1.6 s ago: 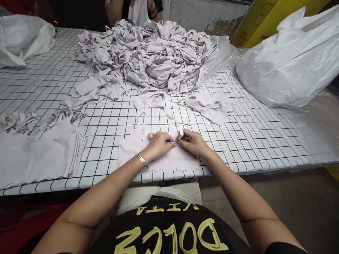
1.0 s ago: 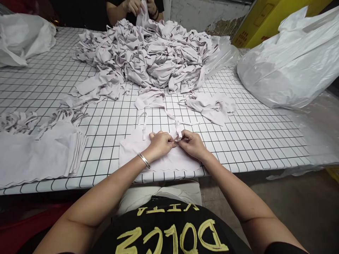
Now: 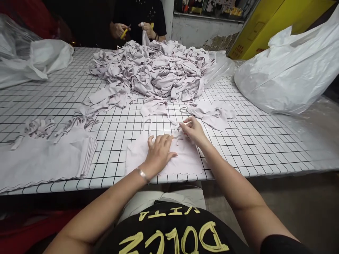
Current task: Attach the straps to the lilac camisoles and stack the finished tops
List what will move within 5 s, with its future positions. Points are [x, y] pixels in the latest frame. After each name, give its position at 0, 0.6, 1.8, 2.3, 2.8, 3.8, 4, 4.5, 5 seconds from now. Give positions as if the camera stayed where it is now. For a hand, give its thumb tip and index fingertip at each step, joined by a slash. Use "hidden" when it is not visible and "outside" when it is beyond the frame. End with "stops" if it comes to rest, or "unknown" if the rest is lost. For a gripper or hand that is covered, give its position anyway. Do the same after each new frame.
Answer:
lilac camisole: [168, 157] [161, 152] [160, 166] hidden outside outside stops
lilac camisole: [99, 99] [99, 99] [99, 99] [99, 99] [99, 99] [94, 83] [93, 80] [134, 88] [187, 128]
left hand: [175, 153]/[174, 141] [174, 187]/[179, 165] [123, 157]/[116, 161] outside outside unknown
right hand: [180, 124]/[185, 124] [178, 120]/[177, 118] [189, 147]/[194, 148] [77, 84]/[76, 81] [75, 156]/[77, 150] [136, 136]/[129, 130] [160, 122]/[157, 117] [154, 111]/[159, 97] [191, 105]/[195, 107]

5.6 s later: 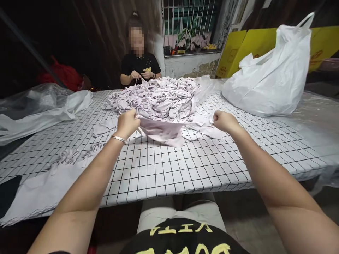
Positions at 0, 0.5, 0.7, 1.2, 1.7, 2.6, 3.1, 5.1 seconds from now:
lilac camisole: [165, 131] [163, 153] [163, 154] [159, 149] [162, 95] [174, 169] [167, 168] [179, 167]
left hand: [138, 121]/[139, 121] [147, 147]/[146, 142] [153, 143]/[152, 141] [144, 138]/[146, 136] [132, 90]/[132, 87] [143, 184]/[146, 181] [149, 166]/[146, 163] [155, 130]/[176, 134]
right hand: [218, 125]/[215, 121] [193, 139]/[192, 136] [167, 140]/[163, 134] [177, 141]/[181, 138] [184, 90]/[192, 88] [208, 176]/[210, 175] [177, 172]/[178, 170] [198, 92]/[173, 114]

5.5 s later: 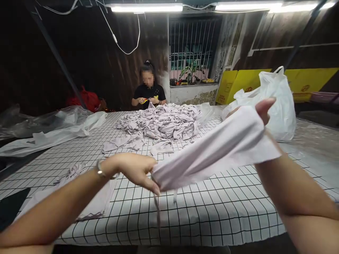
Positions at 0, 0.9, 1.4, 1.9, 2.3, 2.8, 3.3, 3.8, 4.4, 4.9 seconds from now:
lilac camisole: [217, 152] [171, 149] [173, 166] [171, 167] [169, 173] [162, 158] [171, 152] [178, 153] [177, 178] [176, 166]
left hand: [161, 188]/[159, 187] [148, 144]/[145, 143] [155, 172]/[157, 164] [159, 167]/[158, 167] [149, 170]/[150, 174] [148, 164]/[144, 169] [150, 144]/[147, 148] [148, 142]/[146, 143] [168, 161]/[164, 162] [149, 159]/[152, 158]
right hand: [236, 98]/[226, 124] [195, 155]/[202, 157] [186, 157]/[190, 164] [175, 152]/[178, 155] [157, 172]/[158, 173] [174, 161]/[175, 158] [193, 157]/[192, 155] [202, 148]/[209, 144] [187, 168]/[189, 162] [202, 156]/[201, 156]

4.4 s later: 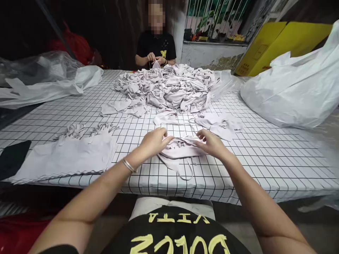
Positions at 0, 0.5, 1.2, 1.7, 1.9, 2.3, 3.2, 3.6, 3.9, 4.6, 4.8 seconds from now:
lilac camisole: [180, 150] [180, 138] [213, 109] [225, 98] [210, 92] [190, 112] [179, 164] [176, 162] [172, 163] [177, 163] [177, 162]
left hand: [174, 133]/[168, 133] [152, 128]/[154, 127] [196, 117]/[191, 116] unknown
right hand: [192, 142]/[195, 135] [211, 132]/[209, 132] [227, 72]/[234, 66] [266, 52]/[276, 48] [253, 66]/[261, 64] [222, 119]/[228, 118] [191, 160]/[190, 153] [182, 144]/[187, 143] [158, 134]/[159, 136] [160, 111]/[159, 111] [159, 97]/[158, 100]

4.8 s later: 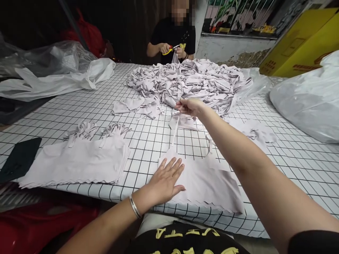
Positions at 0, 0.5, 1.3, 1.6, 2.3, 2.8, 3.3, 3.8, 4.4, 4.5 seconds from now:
lilac camisole: [200, 182] [197, 186] [193, 181] [196, 181] [195, 185] [194, 184] [192, 186] [193, 184] [192, 182] [192, 181]
left hand: [186, 188]/[186, 167] [178, 148]/[183, 148] [179, 145]/[175, 150] [184, 170]/[179, 169] [184, 167]/[182, 169] [182, 167]/[181, 170] [180, 169]/[180, 171] [173, 177]/[174, 165] [165, 201]/[169, 182] [164, 200]/[166, 180]
right hand: [179, 100]/[178, 103] [184, 179]/[177, 172] [184, 145]/[188, 147] [189, 149]/[192, 148] [188, 165]/[189, 163] [188, 166]/[188, 165] [184, 167]/[185, 166] [175, 146]/[175, 147] [176, 145]/[184, 148] [169, 144]/[176, 143]

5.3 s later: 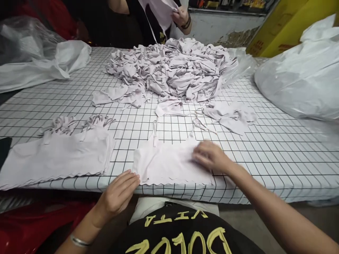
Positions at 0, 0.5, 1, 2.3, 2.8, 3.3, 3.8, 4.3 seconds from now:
lilac camisole: [174, 162] [173, 162] [175, 162] [179, 166] [178, 168] stops
left hand: [132, 188]/[143, 182] [206, 195]/[213, 172] [206, 198]/[212, 171] [189, 157]/[186, 153] [191, 155]/[187, 157] stops
right hand: [193, 151]/[193, 150] [188, 127]/[195, 127] [208, 86]/[207, 85] [203, 135]/[202, 134] [195, 150]/[195, 151] [194, 152]/[195, 154] [193, 152]/[195, 154] [190, 152]/[191, 154]

